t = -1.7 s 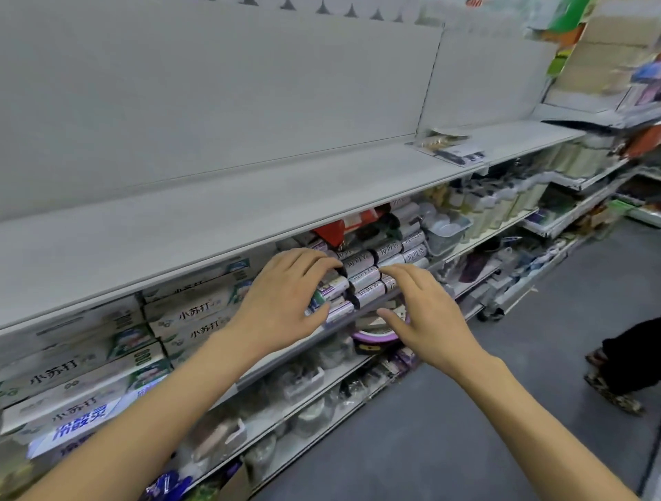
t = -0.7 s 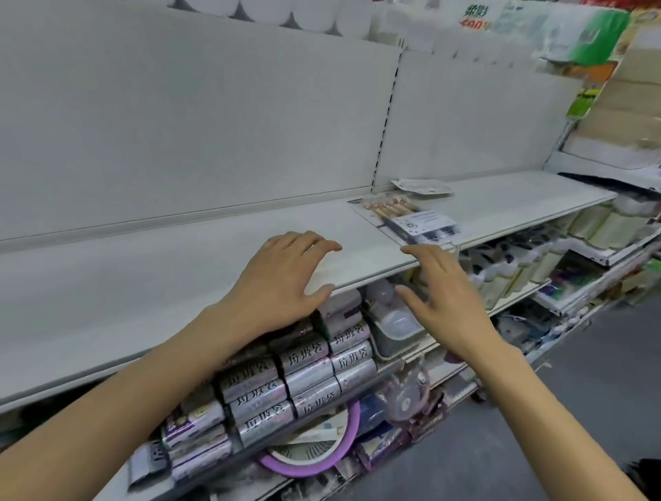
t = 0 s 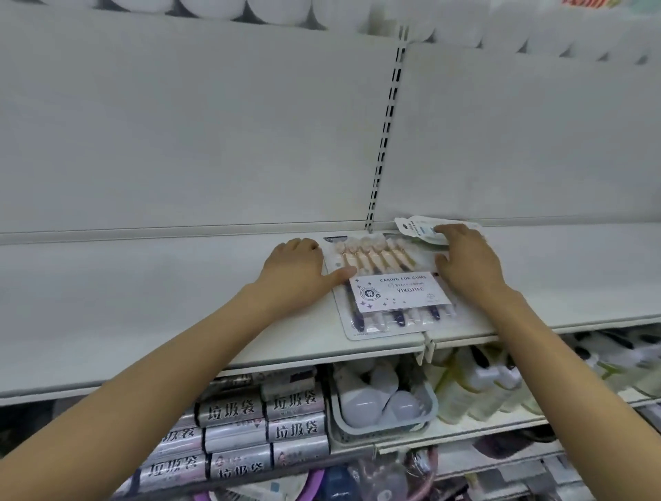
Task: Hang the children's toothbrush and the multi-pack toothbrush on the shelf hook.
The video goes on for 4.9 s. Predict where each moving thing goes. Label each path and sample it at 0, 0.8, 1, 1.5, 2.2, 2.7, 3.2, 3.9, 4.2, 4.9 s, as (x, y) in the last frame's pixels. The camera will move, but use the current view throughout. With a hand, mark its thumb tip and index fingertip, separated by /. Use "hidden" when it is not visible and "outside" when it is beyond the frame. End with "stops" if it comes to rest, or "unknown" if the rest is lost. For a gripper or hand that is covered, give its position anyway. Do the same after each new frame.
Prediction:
six-pack of toothbrushes in white and navy packaging: (386, 282) (392, 284) (375, 304) (318, 349) (308, 356) outside outside hidden hidden hidden
green children's toothbrush in yellow bear packaging: (434, 229) (432, 240) (433, 234) (404, 241) (375, 258) (168, 335) outside hidden hidden hidden
left hand: (352, 268)/(317, 264) (352, 267)/(330, 234) (339, 278)/(337, 243) (287, 313)/(245, 290) (268, 420)/(276, 397) outside outside unknown
right hand: (447, 259)/(439, 232) (451, 246)/(444, 242) (456, 238)/(448, 236) (429, 241)/(422, 244) (399, 250)/(394, 260) (186, 315)/(173, 323) outside unknown

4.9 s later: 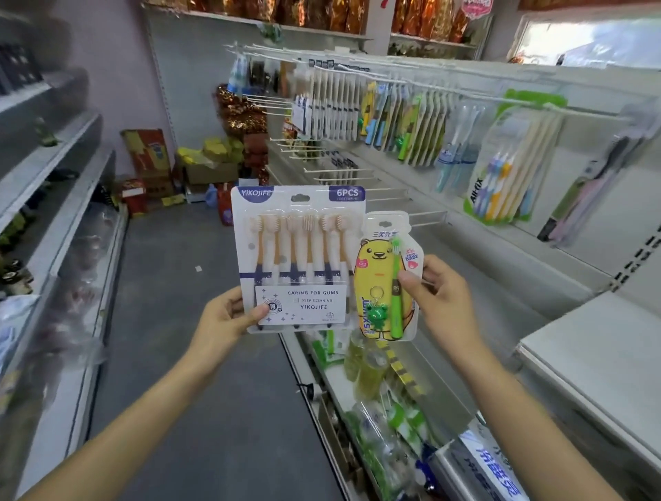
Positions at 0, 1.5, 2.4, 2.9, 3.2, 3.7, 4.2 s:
six-pack of toothbrushes in white and navy packaging: (299, 258) (301, 161) (310, 161) (305, 156) (305, 158) (301, 167) (279, 175)
green children's toothbrush in yellow bear packaging: (386, 278) (352, 137) (355, 115) (390, 122) (408, 124) (405, 135) (405, 135)
left hand: (267, 308)/(271, 292) (273, 179)/(280, 172) (285, 176)/(291, 167) (273, 159)/(296, 166) (277, 163)/(293, 168) (275, 178)/(283, 174) (263, 193)/(271, 189)
right hand: (402, 275)/(397, 267) (349, 130)/(351, 120) (353, 111)/(352, 103) (391, 116)/(388, 109) (406, 116)/(410, 113) (377, 137)/(393, 123) (279, 166)/(288, 165)

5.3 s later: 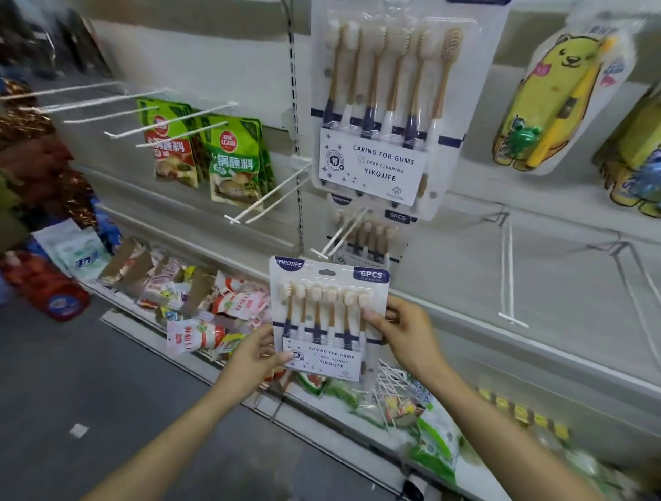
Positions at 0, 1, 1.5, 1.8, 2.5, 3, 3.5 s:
six-pack of toothbrushes in white and navy packaging: (325, 320) (326, 289) (341, 264) (348, 255) (355, 249) (354, 243) (354, 243)
left hand: (296, 356)/(288, 329) (293, 312)/(299, 293) (312, 285)/(317, 268) (320, 281)/(326, 262) (326, 275)/(330, 259) (319, 282)/(315, 259) (350, 305)/(352, 276)
right hand: (365, 312)/(359, 301) (359, 293)/(359, 281) (373, 265)/(376, 264) (378, 249)/(382, 257) (389, 252)/(394, 256) (401, 273)/(405, 267) (434, 310)/(440, 290)

